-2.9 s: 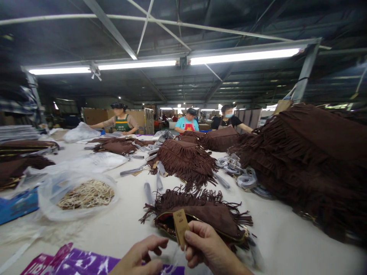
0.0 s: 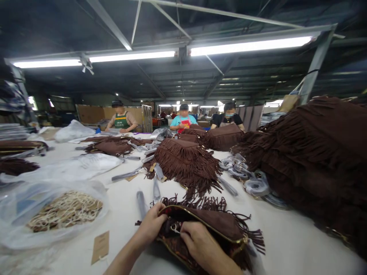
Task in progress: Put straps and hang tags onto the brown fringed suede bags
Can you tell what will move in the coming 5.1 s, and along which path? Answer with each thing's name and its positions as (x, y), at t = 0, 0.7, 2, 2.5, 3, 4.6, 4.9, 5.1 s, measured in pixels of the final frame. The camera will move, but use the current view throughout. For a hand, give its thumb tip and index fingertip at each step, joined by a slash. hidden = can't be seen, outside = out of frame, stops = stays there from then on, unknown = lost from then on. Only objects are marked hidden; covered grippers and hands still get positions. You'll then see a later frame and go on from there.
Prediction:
brown fringed suede bag: (202, 231) (199, 229) (198, 240) (206, 241) (209, 251) (211, 238) (208, 239) (206, 240)
left hand: (166, 218)/(166, 215) (163, 218)/(164, 214) (164, 225)/(165, 224) (162, 242)/(171, 226) outside/(166, 265) (161, 243)/(166, 249) (163, 241)/(164, 254) (162, 256)/(164, 259)
right hand: (184, 236)/(180, 245) (174, 228)/(178, 238) outside outside outside (189, 250)/(187, 262) unknown

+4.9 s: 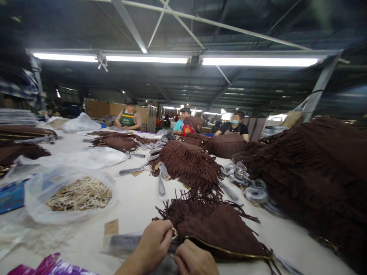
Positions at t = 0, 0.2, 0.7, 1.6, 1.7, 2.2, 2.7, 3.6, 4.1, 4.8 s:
kraft paper hang tag with string: (194, 269) (193, 270) (190, 274) (189, 270) (188, 270) (186, 271) (183, 267) (181, 266) (181, 267) (180, 256)
left hand: (171, 230)/(171, 241) (171, 242)/(171, 246) (163, 246)/(169, 241) (161, 240)/(168, 233) (161, 240)/(168, 233) (160, 239)/(168, 230) (158, 219)/(161, 222) (167, 221)/(169, 225) (163, 223)/(164, 229) (154, 215)/(152, 218)

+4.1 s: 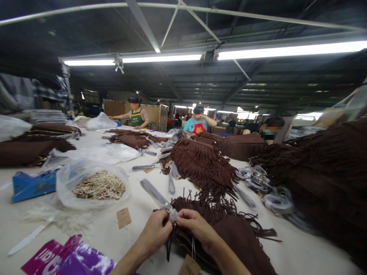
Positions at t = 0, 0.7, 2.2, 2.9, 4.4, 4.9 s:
brown fringed suede bag: (222, 241) (221, 237) (224, 235) (224, 235) (213, 221) (186, 212)
kraft paper hang tag with string: (189, 267) (188, 257) (187, 234) (176, 217) (136, 230) (136, 230)
left hand: (172, 220)/(173, 226) (164, 212)/(161, 214) (164, 211)/(162, 215) (177, 225)/(177, 216) (101, 218)/(109, 217) (77, 227)/(93, 216)
right hand: (174, 220)/(179, 224) (169, 226)/(169, 224) (183, 231)/(180, 219) (181, 210)/(187, 219) (181, 235)/(179, 238) (139, 260)/(130, 270)

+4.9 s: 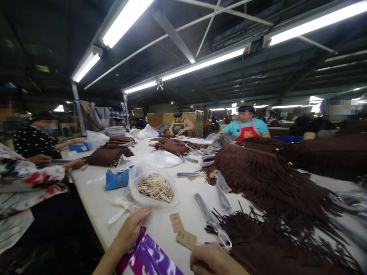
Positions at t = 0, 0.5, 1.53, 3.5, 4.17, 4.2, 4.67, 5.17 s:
brown fringed suede bag: (275, 248) (275, 248) (275, 248) outside (308, 272) (309, 271) (303, 269) (298, 264)
left hand: (144, 218)/(153, 211) (143, 220)/(154, 211) (144, 218)/(151, 206) (278, 248)/(275, 261) (261, 226)/(260, 236) (260, 226)/(259, 235) (260, 227)/(258, 235) (254, 223)/(254, 232)
right hand: (200, 273)/outside (159, 216)/(154, 219) (161, 223)/(158, 222) unknown

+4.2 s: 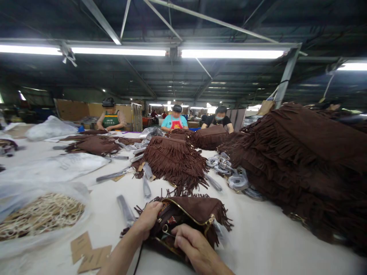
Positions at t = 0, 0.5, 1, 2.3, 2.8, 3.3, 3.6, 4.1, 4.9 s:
brown fringed suede bag: (183, 223) (180, 223) (177, 222) hidden hidden (202, 229) (202, 230) (207, 227) (210, 225)
coiled plastic-wrapped strap: (238, 182) (238, 182) (238, 182) (238, 177) (206, 178) (143, 212) (139, 210) (161, 202) (162, 206)
left hand: (165, 204)/(165, 211) (165, 205)/(164, 212) (162, 203)/(163, 210) (244, 189)/(243, 181) (212, 177)/(210, 176) (134, 234)/(149, 220) (135, 230)/(146, 230) (162, 213)/(164, 212) (162, 222)/(165, 222)
right hand: (177, 239)/(177, 248) (175, 233)/(176, 242) (164, 229)/(168, 238) unknown

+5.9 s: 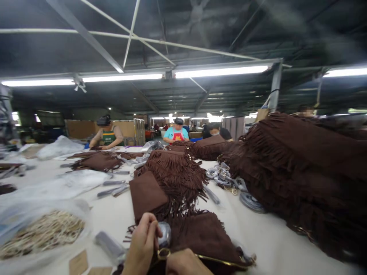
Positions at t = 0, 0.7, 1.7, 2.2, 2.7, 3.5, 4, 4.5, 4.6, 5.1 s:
brown fringed suede bag: (198, 241) (191, 246) (195, 247) (195, 243) (194, 239) stops
coiled plastic-wrapped strap: (163, 233) (157, 235) (155, 236) (155, 233) (154, 231) (153, 234) stops
left hand: (157, 221)/(157, 232) (156, 228)/(155, 235) (159, 235)/(158, 234) (159, 238)/(152, 238) (162, 240)/(158, 242) (168, 249)/(163, 246) (169, 252)/(165, 250) (167, 255)/(163, 252) (166, 256)/(162, 253) (171, 258)/(165, 255)
right hand: outside (175, 268)/outside outside unknown

